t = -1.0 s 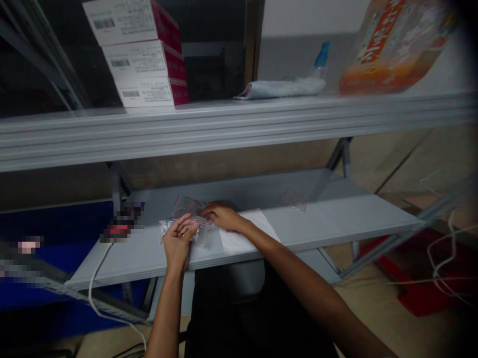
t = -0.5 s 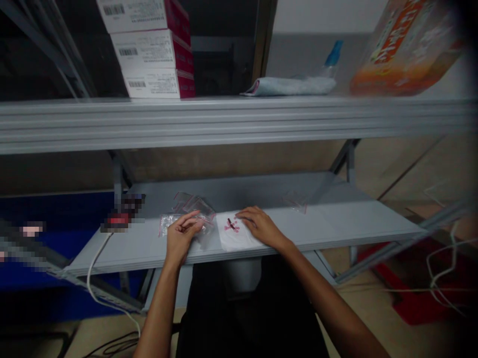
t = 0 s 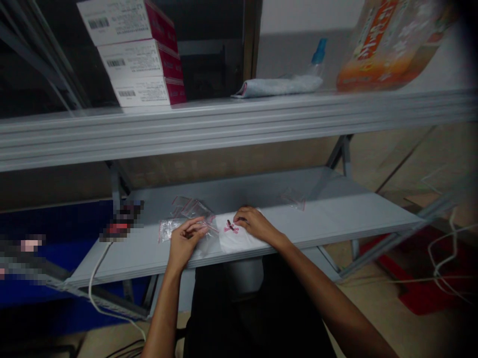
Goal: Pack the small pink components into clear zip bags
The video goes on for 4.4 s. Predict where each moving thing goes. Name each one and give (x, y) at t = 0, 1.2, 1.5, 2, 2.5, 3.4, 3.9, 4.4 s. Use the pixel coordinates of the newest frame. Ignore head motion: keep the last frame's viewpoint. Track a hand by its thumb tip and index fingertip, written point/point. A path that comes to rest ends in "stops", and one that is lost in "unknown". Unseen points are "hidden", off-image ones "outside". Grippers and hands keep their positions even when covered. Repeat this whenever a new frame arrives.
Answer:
clear zip bag: (207, 237) (210, 238) (211, 238) (206, 240) (211, 240) (225, 243) (237, 244) (237, 247)
left hand: (208, 230)/(204, 219) (210, 231)/(206, 216) (211, 232)/(208, 219) (212, 233)/(211, 222) (214, 232)/(213, 222) (217, 232)/(217, 230) (226, 234)/(226, 233) (228, 237)/(227, 240)
right hand: (236, 222)/(234, 225) (240, 228)/(236, 227) (237, 224)/(235, 226) (231, 225)/(227, 226) (234, 225)/(231, 225) (238, 231)/(238, 238) (244, 233)/(246, 239) (241, 240)/(244, 244)

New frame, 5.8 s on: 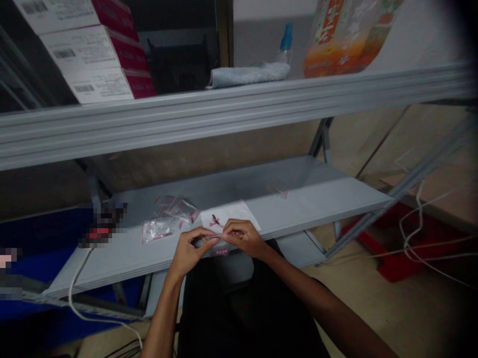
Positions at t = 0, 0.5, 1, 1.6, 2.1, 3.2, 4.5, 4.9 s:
clear zip bag: (220, 246) (220, 247) (157, 229) stops
clear zip bag: (277, 188) (277, 188) (275, 186) (277, 184) (197, 230) stops
left hand: (217, 241)/(217, 240) (215, 239)/(214, 241) (160, 223)/(151, 222) (175, 225)/(165, 217) (196, 227)/(189, 216) (202, 231)/(196, 217) (197, 231)/(194, 217) (201, 233)/(198, 217)
right hand: (223, 238)/(224, 242) (225, 235)/(225, 240) (272, 194)/(268, 189) (280, 186)/(276, 185) (224, 213)/(218, 211) (199, 224)/(197, 224) (213, 222)/(211, 221) (211, 223)/(210, 223)

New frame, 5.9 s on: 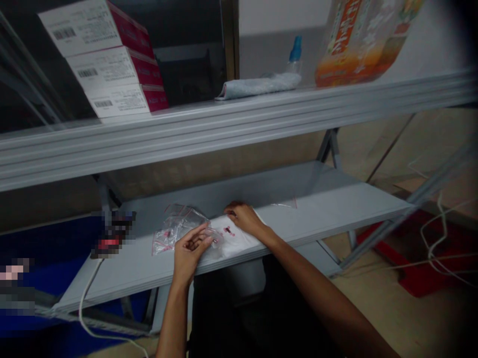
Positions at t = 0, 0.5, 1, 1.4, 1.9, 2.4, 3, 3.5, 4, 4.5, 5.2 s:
clear zip bag: (212, 242) (213, 241) (208, 240) (211, 243) (214, 243) (213, 243) (215, 242) (223, 245) (228, 251) (232, 251) (231, 254)
left hand: (212, 239)/(207, 225) (212, 238)/(207, 225) (207, 234)/(200, 220) (214, 239)/(208, 223) (212, 237)/(206, 222) (210, 236)/(204, 221) (209, 234)/(206, 222) (212, 237)/(213, 235) (220, 238)/(220, 240) (224, 240)/(223, 241) (226, 245)/(225, 246)
right hand: (231, 214)/(224, 214) (220, 225)/(213, 220) (223, 230)/(222, 232) (218, 229)/(215, 229) (230, 228)/(228, 229) (231, 220)/(231, 221) (221, 228)/(216, 224) (230, 232)/(232, 235) (230, 238)/(232, 240) (232, 241)/(233, 246) (228, 244)/(229, 245)

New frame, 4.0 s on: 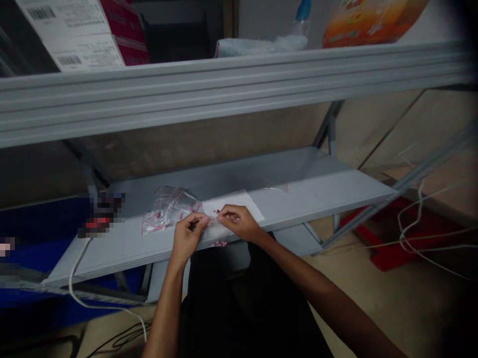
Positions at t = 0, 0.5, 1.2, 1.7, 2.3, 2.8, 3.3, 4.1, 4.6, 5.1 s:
clear zip bag: (215, 232) (219, 231) (218, 234) (221, 231) (215, 225) (185, 223) (152, 220) (152, 220) (152, 220) hidden
clear zip bag: (276, 186) (276, 186) (276, 186) (276, 186) (276, 186) (269, 190) (235, 194) (196, 225) (211, 224) (196, 224)
right hand: (219, 219)/(220, 222) (220, 222)/(221, 227) (216, 224)/(217, 226) (223, 217)/(222, 220) (227, 211)/(222, 214) (276, 195)/(270, 194) (245, 202)/(240, 202) (222, 227)/(213, 216) (223, 219)/(222, 219) (222, 223)/(212, 215)

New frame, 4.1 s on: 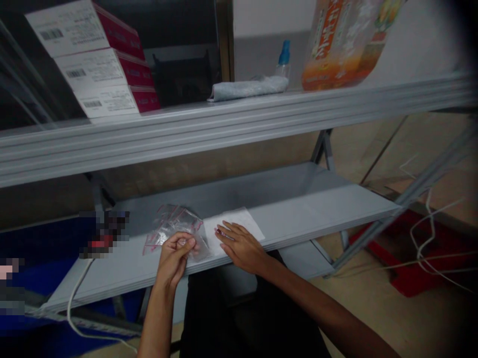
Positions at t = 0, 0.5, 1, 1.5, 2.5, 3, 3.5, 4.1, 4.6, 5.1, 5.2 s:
clear zip bag: (197, 246) (212, 245) (197, 245) (198, 260) (211, 255) (213, 261) (210, 255) (209, 251) (213, 258) (208, 254) (208, 254)
left hand: (197, 242)/(193, 239) (211, 249)/(208, 235) (193, 240)/(186, 235) (204, 248)/(199, 238) (216, 249)/(214, 235) (216, 249)/(215, 240) (210, 244)/(208, 233) (211, 242)/(211, 229) (218, 246)/(216, 229) (210, 245)/(207, 230) (209, 244)/(206, 229)
right hand: (224, 247)/(215, 235) (224, 239)/(223, 239) (224, 243)/(214, 235) (223, 243)/(218, 239) (225, 234)/(222, 236) (220, 246)/(216, 246) (234, 226)/(228, 225) (231, 231)/(231, 234) (218, 243)/(217, 244) (223, 231)/(217, 226) (222, 225)/(216, 221)

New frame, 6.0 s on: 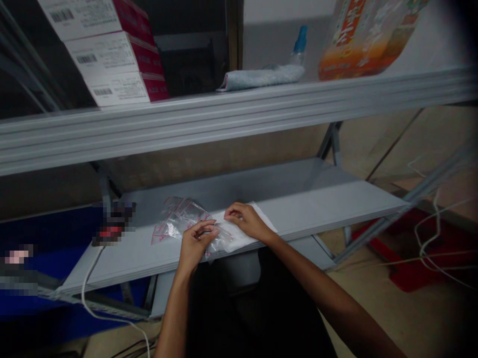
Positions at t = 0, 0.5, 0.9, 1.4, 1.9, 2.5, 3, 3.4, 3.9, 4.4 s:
clear zip bag: (218, 242) (219, 241) (217, 241) (222, 239) (224, 240) (221, 244) (221, 246) (224, 243) (171, 214) (174, 213)
left hand: (218, 232)/(215, 221) (218, 230)/(215, 221) (215, 228)/(213, 219) (216, 229)/(214, 223) (217, 230)/(216, 230) (220, 233)/(218, 233) (220, 231)/(218, 233) (216, 231)/(216, 230) (186, 212)/(175, 199) (181, 206)/(179, 203)
right hand: (226, 218)/(225, 219) (220, 229)/(220, 230) (218, 228)/(217, 229) (230, 229)/(224, 226) (232, 229)/(234, 231) (227, 233)/(227, 236) (226, 232)/(226, 235) (229, 228)/(229, 232) stops

